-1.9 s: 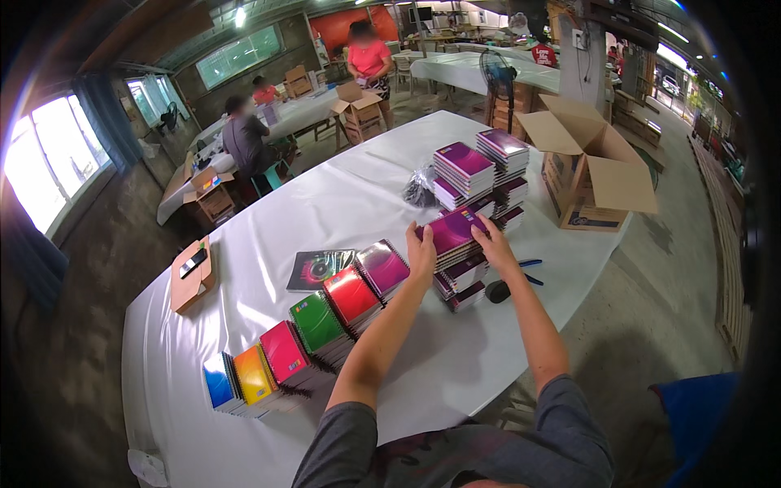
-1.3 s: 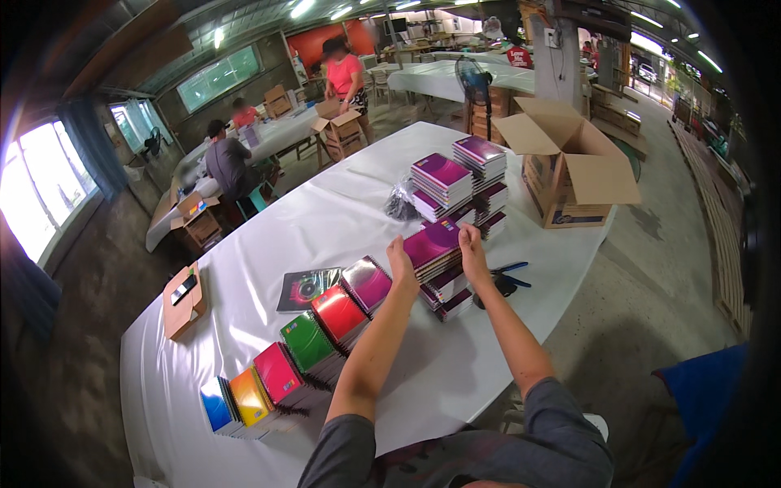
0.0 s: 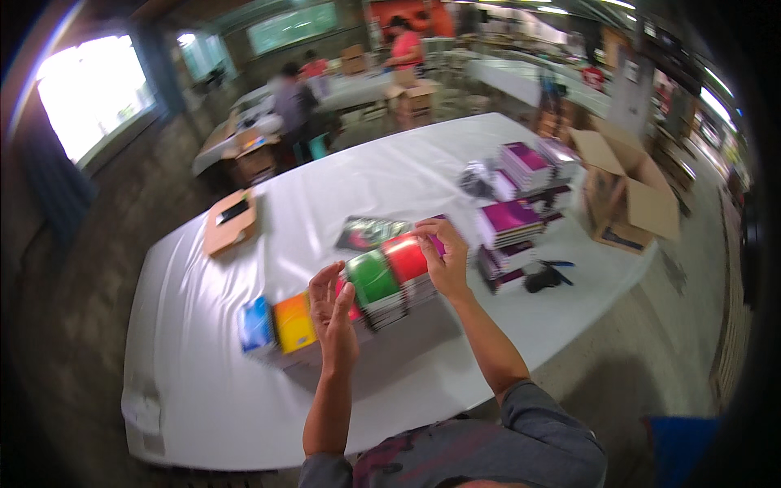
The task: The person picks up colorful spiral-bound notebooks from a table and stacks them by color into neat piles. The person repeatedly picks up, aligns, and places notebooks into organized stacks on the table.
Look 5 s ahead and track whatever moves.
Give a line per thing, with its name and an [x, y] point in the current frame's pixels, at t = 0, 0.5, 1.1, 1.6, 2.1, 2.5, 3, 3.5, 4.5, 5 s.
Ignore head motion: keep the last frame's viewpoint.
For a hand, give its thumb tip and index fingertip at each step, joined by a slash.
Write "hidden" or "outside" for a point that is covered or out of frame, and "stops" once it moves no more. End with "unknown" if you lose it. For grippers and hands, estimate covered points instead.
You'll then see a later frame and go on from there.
blue spiral notebook: [255, 325] [264, 320] [256, 394] [264, 387] [271, 388] [255, 387] [257, 382] [260, 385] hidden hidden
yellow spiral notebook: [294, 322] [294, 322] [294, 322] [308, 318] [262, 320] [268, 397] [269, 393] [268, 385] [342, 347] hidden
pink spiral notebook: [337, 298] [337, 298] [337, 298] [337, 298] [337, 298] [337, 298] [349, 294] [278, 315] [325, 357] [313, 351]
green spiral notebook: [372, 277] [372, 277] [372, 277] [372, 277] [372, 277] [372, 277] [372, 277] [372, 277] [347, 303] [345, 353]
left hand: [345, 289]/[334, 266] [170, 389]/[165, 378] [227, 377]/[266, 365] [237, 376]/[265, 361] [237, 371]/[274, 361] [260, 401]/[292, 376] [256, 393]/[293, 374] [246, 379]/[286, 363] [312, 366]/[339, 338] [333, 374]/[352, 344]
right hand: [423, 236]/[419, 232] [274, 361]/[259, 336] [280, 371]/[258, 367] [314, 346]/[303, 331] [287, 323]/[284, 309] [299, 350]/[281, 327] [362, 320]/[346, 306] [310, 344]/[288, 333] [371, 333]/[356, 320] [415, 287]/[405, 264]

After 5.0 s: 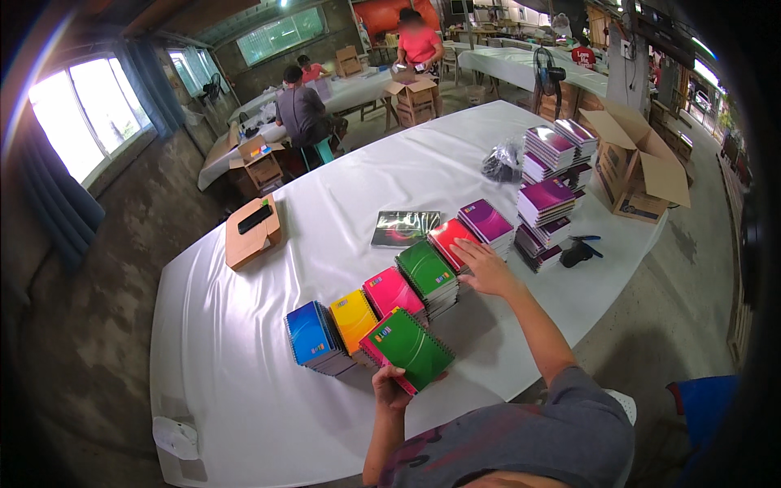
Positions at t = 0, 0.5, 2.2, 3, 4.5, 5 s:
pink spiral notebook: [376, 353] [411, 358] hidden hidden hidden hidden
green spiral notebook: [411, 349] [434, 345] [457, 360] hidden hidden hidden
red spiral notebook: [456, 243] [450, 223] [416, 354] [311, 418] hidden hidden
purple spiral notebook: [486, 221] [486, 221] [491, 213] [354, 416] [338, 390] hidden
blue spiral notebook: [309, 332] [309, 332] [309, 332] [312, 327] [343, 400] [357, 399]
yellow spiral notebook: [353, 318] [353, 318] [353, 318] [353, 318] [362, 409] [386, 408]
left hand: [399, 373]/[412, 339] [395, 352]/[429, 328] [414, 370]/[432, 329] [341, 437]/[349, 406] [353, 424]/[367, 401] [367, 419]/[382, 398]
right hand: [463, 275]/[452, 253] [479, 246]/[483, 241] [507, 223]/[499, 213] [317, 359]/[302, 339] [382, 444]/[368, 436] [414, 325]/[404, 315]

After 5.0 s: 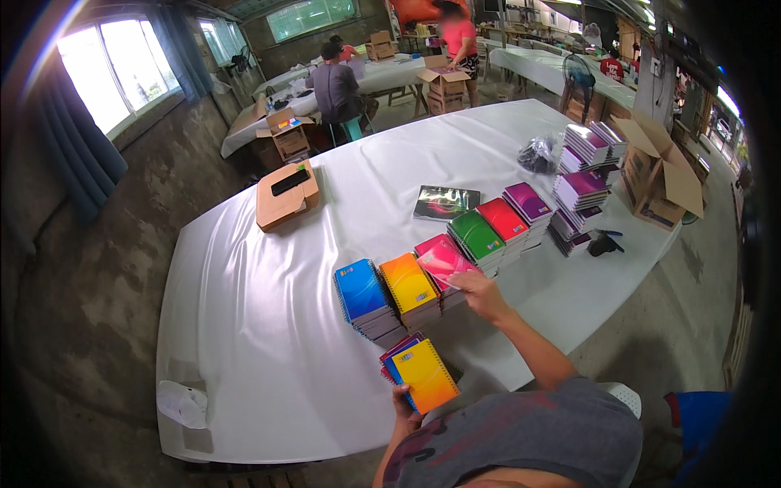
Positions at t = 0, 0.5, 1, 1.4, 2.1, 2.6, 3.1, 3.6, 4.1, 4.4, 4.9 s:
yellow spiral notebook: [425, 376] [478, 389] hidden hidden hidden hidden hidden hidden hidden hidden hidden
pink spiral notebook: [445, 262] [460, 369] [484, 356] [485, 356] hidden hidden hidden hidden hidden hidden hidden
purple spiral notebook: [527, 201] [527, 201] [524, 206] [534, 282] hidden hidden hidden hidden hidden hidden hidden
bundle of assorted spiral notebooks with purple cover: hidden hidden hidden hidden [520, 318] [514, 310] [514, 308] [505, 314] [510, 315] [543, 300] [564, 307]
left hand: [404, 387]/[418, 366] [426, 365]/[448, 350] [491, 343]/[497, 338] [500, 338]/[498, 334] [513, 344]/[495, 309] [526, 328]/[493, 298] [526, 327]/[493, 292] [517, 331]/[491, 305] [520, 336]/[502, 310] [559, 294]/[529, 256] [689, 312]/[721, 277]
right hand: [460, 291]/[451, 280] [502, 332]/[492, 341] [526, 233]/[517, 220] [541, 275]/[544, 272] [538, 333]/[521, 303] [520, 332]/[520, 292] [521, 329]/[517, 293] [517, 322]/[511, 300] [518, 337]/[517, 302] [547, 324]/[540, 296] [563, 328]/[560, 304]

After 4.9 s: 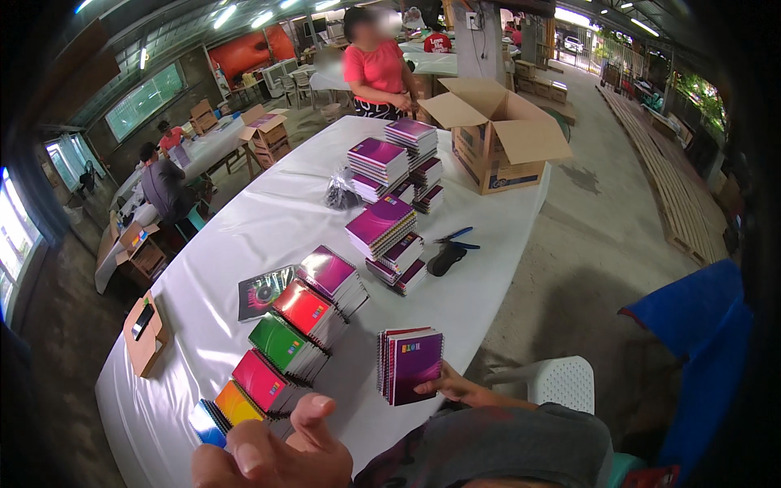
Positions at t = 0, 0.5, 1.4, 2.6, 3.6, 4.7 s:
bundle of assorted spiral notebooks with purple cover: [411, 365] [408, 365] [423, 349] [427, 354] [373, 379] [362, 382]
right hand: [417, 391]/[408, 361] [414, 392]/[405, 362] [450, 370]/[420, 355] [440, 380]/[419, 360] [397, 381]/[385, 353] [351, 412]/[329, 361]

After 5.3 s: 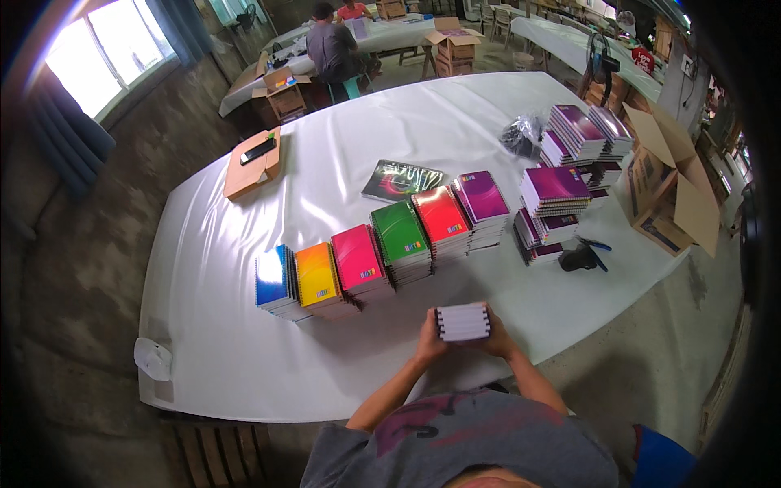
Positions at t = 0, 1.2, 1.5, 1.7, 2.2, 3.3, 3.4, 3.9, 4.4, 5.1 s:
bundle of assorted spiral notebooks with purple cover: [463, 323] [572, 159] [569, 169] stops
blue spiral notebook: [272, 276] [272, 276] [272, 276] [272, 276] [272, 276] [281, 271] [283, 273] [260, 265] [249, 385] [277, 355]
left hand: [461, 336]/[443, 310] [567, 156]/[556, 162] [567, 178]/[554, 173] [559, 180]/[543, 178] [549, 199]/[526, 183] [344, 382]/[356, 370] [346, 384]/[359, 372] [307, 362]/[338, 360] [233, 371]/[286, 369] [252, 347]/[285, 333]
right hand: [461, 347]/[470, 305] [574, 149]/[568, 152] [570, 163]/[565, 160] [572, 157]/[565, 161] [629, 165]/[623, 154] [284, 309]/[269, 285] [284, 302]/[274, 282] [278, 281]/[273, 264] [251, 356]/[239, 356] [331, 290]/[322, 277]

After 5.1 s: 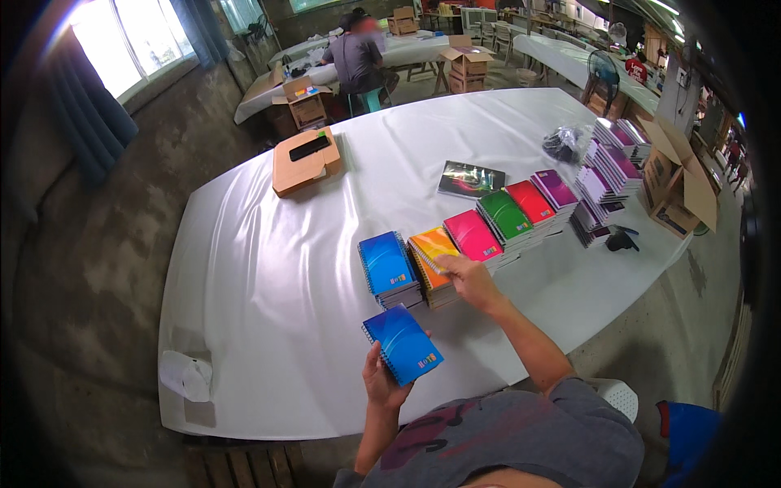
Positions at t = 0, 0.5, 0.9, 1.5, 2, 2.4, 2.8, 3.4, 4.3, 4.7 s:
blue spiral notebook: [403, 345] [419, 339] [425, 337] [441, 329] hidden hidden hidden hidden hidden hidden
yellow spiral notebook: [437, 250] [448, 353] [455, 351] [462, 340] [496, 339] [523, 335] hidden hidden hidden hidden
pink spiral notebook: [473, 235] [473, 235] [471, 240] [467, 291] [466, 317] [499, 310] [496, 301] [503, 278] hidden hidden
green spiral notebook: [504, 215] [504, 215] [504, 215] [504, 215] [500, 216] [515, 258] [520, 324] [531, 320] [550, 291] hidden
red spiral notebook: [531, 201] [531, 201] [531, 201] [531, 201] [531, 201] [531, 201] [531, 201] [552, 261] [527, 299] [472, 319]
purple spiral notebook: [554, 188] [554, 188] [554, 188] [554, 188] [554, 188] [554, 188] [554, 188] [554, 188] [565, 244] [511, 325]
left hand: [373, 341]/[402, 322] [414, 356]/[435, 337] [441, 355]/[441, 340] [432, 323]/[448, 308] [458, 337]/[461, 313] [464, 307]/[488, 293] [498, 335]/[509, 322] [489, 291]/[513, 283] [510, 299]/[519, 286] [488, 338]/[491, 323]
right hand: [448, 272]/[440, 259] [470, 321]/[454, 318] [479, 269]/[464, 255] [482, 330]/[470, 317] [513, 240]/[504, 225] [532, 246]/[529, 239] [530, 240]/[517, 223] [556, 299]/[551, 286] [569, 264]/[565, 256] [510, 314]/[503, 303]

